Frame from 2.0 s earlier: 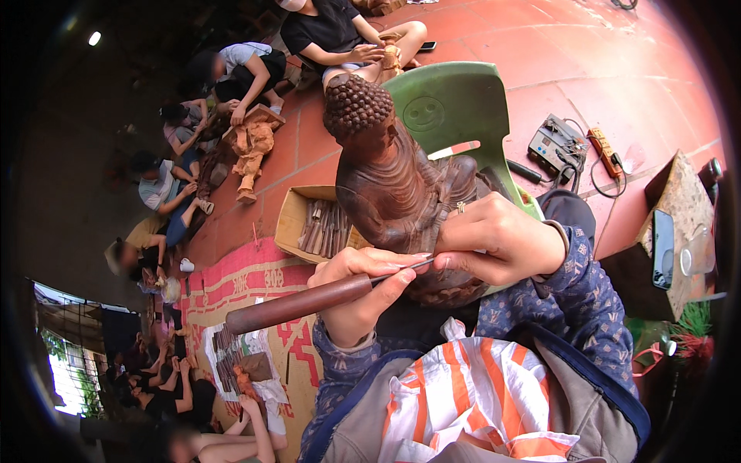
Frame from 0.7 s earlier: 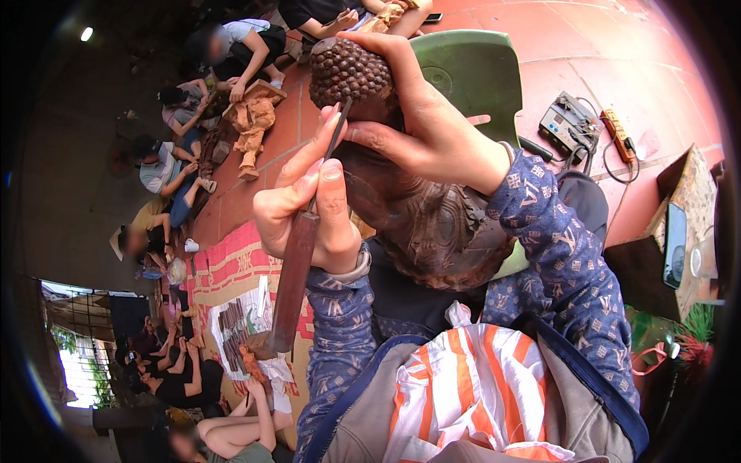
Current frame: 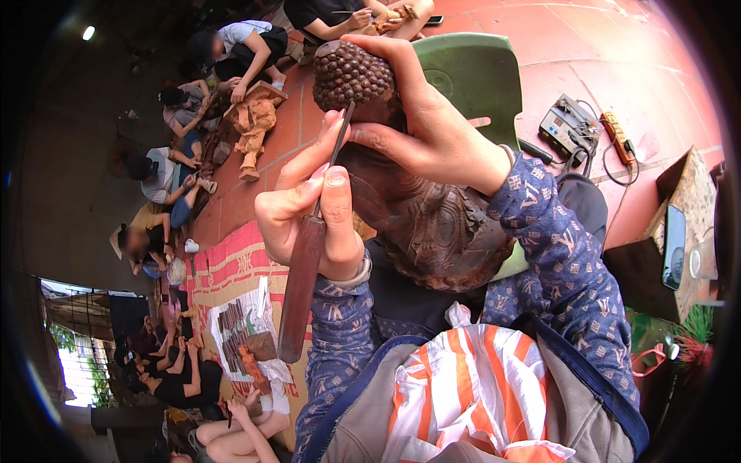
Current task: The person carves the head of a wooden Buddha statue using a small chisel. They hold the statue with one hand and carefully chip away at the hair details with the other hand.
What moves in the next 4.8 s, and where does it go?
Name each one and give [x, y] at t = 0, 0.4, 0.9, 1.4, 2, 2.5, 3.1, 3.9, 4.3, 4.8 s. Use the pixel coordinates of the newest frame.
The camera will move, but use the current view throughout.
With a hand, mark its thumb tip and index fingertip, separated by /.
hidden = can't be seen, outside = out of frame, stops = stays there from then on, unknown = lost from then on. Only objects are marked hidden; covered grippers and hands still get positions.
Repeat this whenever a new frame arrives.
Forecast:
wood-handled chisel: [310, 234] [320, 240] [258, 226] [262, 226] [249, 218] [235, 247] [268, 227] [217, 213] [282, 229] [266, 221]
left hand: [333, 167]/[306, 181] [333, 167]/[310, 183] [311, 153]/[288, 167] [303, 150]/[284, 167] [299, 143]/[284, 158] [309, 202]/[270, 200] [307, 156]/[293, 169] [251, 156]/[236, 158] [319, 161]/[290, 171] [318, 163]/[286, 167]

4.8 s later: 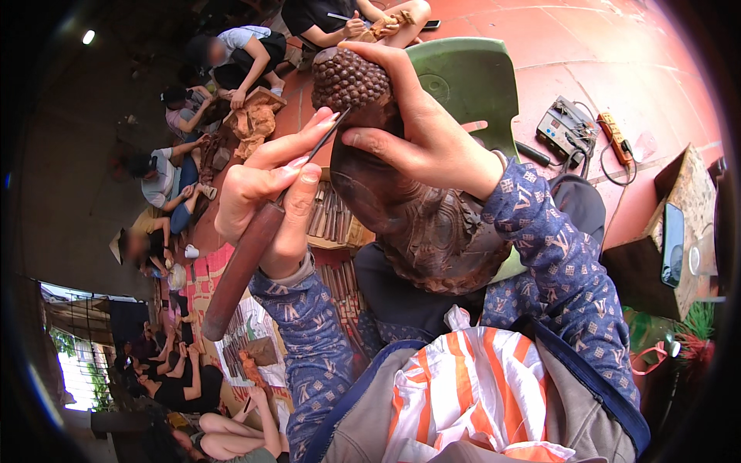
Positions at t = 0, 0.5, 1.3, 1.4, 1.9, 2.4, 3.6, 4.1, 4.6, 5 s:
wood-handled chisel: [265, 222] [221, 173] [210, 139] [213, 134] [211, 96] [219, 207] [517, 226] [509, 164] [504, 169] [503, 179]
left hand: [315, 166]/[284, 170] [299, 131]/[282, 139] [296, 116]/[281, 119] [300, 113]/[281, 118] [306, 102]/[288, 103] [302, 253]/[283, 242] [377, 186]/[292, 96] [405, 135]/[371, 69] stops
right hand: [352, 139]/[352, 51] [349, 138]/[349, 49] [351, 135]/[351, 46] [351, 137]/[349, 48] [353, 136]/[352, 49] [351, 145]/[351, 48] [440, 198]/[462, 191] [428, 131]/[448, 124] [429, 135]/[452, 133] [426, 136]/[441, 136]

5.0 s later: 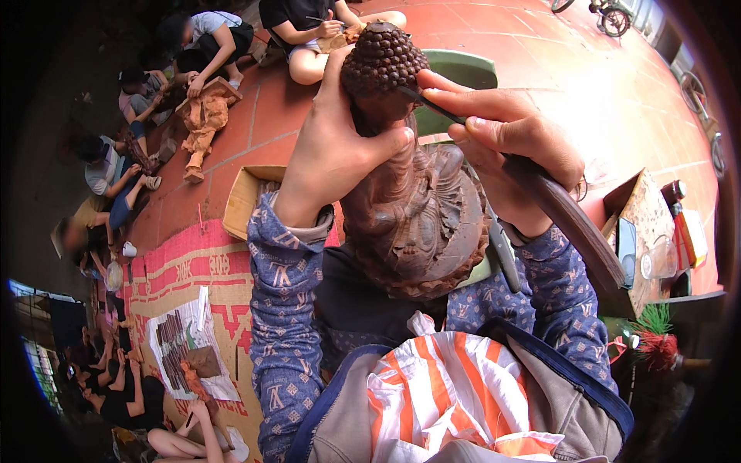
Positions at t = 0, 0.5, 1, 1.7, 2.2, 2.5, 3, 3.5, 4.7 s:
wood-handled chisel: [527, 176] [573, 171] [549, 185] [552, 160] [549, 164] [540, 164] [537, 170] [525, 182] [546, 152]
left hand: [410, 129]/[381, 59] [411, 129]/[384, 55] [411, 134]/[378, 59] [417, 175]/[393, 156] [415, 128]/[374, 32] [416, 129]/[386, 46] [416, 130]/[389, 48] [415, 130]/[387, 45] [426, 133]/[392, 51]
right hand: [452, 128]/[473, 128] [506, 132]/[531, 130] [484, 145]/[508, 147] [456, 169]/[464, 157] [455, 112]/[491, 117] [464, 114]/[493, 113] [455, 122]/[485, 115] [452, 122]/[481, 119] [440, 102]/[478, 114]

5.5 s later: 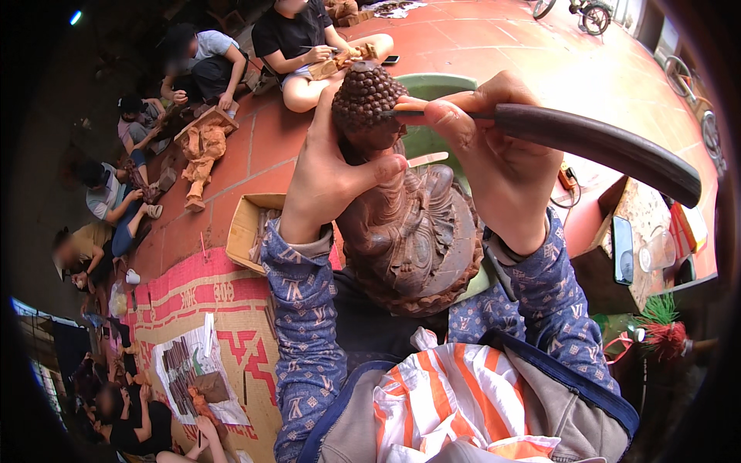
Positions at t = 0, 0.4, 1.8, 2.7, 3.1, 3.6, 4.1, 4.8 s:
wood-handled chisel: [530, 123] [487, 210] [311, 255] [276, 228] [259, 255] [329, 256] [354, 257] [268, 307]
dark wooden Buddha statue: [396, 205] [408, 194] [401, 202] [406, 205] [407, 205] [408, 204] [414, 204] [403, 210]
left hand: [408, 162]/[374, 84] [395, 240]/[360, 161] [335, 191]/[309, 196] [339, 159]/[340, 147] [333, 194]/[325, 181] [346, 178]/[331, 181] [359, 173]/[349, 177] [327, 250]/[313, 244]
right hand: [435, 112]/[450, 112] [444, 282]/[457, 266] [331, 160]/[341, 62] [334, 158]/[348, 65] stops

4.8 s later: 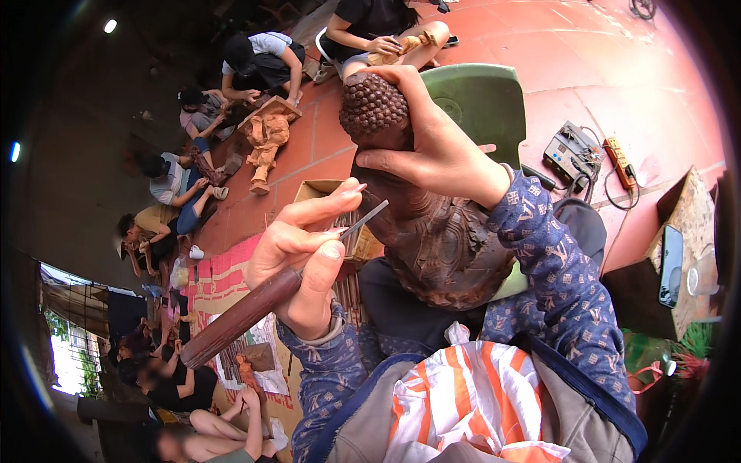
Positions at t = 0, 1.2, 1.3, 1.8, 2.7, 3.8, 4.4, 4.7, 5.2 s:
wood-handled chisel: [280, 286] [540, 258] [542, 257] [553, 237] [494, 189] [483, 182] [491, 179] [496, 178] [497, 177]
left hand: [332, 244]/[323, 238] [417, 168]/[376, 61] [418, 163]/[387, 64] [421, 143]/[404, 86] [440, 162]/[373, 52] [423, 133]/[380, 69] [435, 133]/[383, 69] [430, 146]/[376, 72] [433, 141]/[375, 72]
right hand: [365, 158]/[365, 71] [536, 265]/[514, 237] [539, 265]/[516, 238] [540, 254]/[546, 217] [510, 215]/[473, 168] [500, 168]/[473, 160] [492, 168]/[468, 167] [487, 181]/[462, 173] [495, 156]/[473, 167]

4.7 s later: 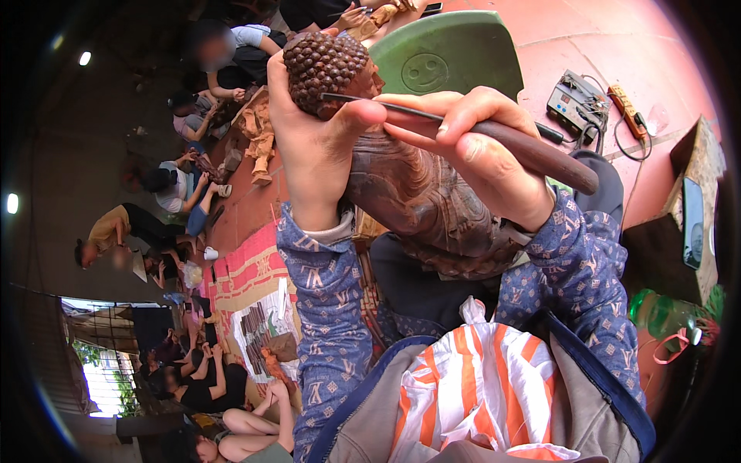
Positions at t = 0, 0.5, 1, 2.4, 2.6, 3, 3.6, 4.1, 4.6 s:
wood-handled chisel: [480, 131] [485, 130] [490, 134] [498, 149] [497, 157] [503, 151] [522, 95] [506, 150] [506, 147]
left hand: [391, 104]/[322, 36] [398, 98]/[323, 36] [397, 95]/[326, 38] [410, 104]/[332, 39] [408, 103]/[330, 38] [406, 103]/[323, 41] [409, 94]/[320, 42] [403, 100]/[325, 41] [401, 98]/[322, 43]
right hand: [470, 136]/[436, 130] [478, 104]/[453, 122] [478, 108]/[452, 126] [481, 164]/[451, 117] [478, 161]/[445, 128] [476, 146]/[433, 116] [487, 85]/[434, 70] [475, 154]/[441, 121] [462, 142]/[426, 119]

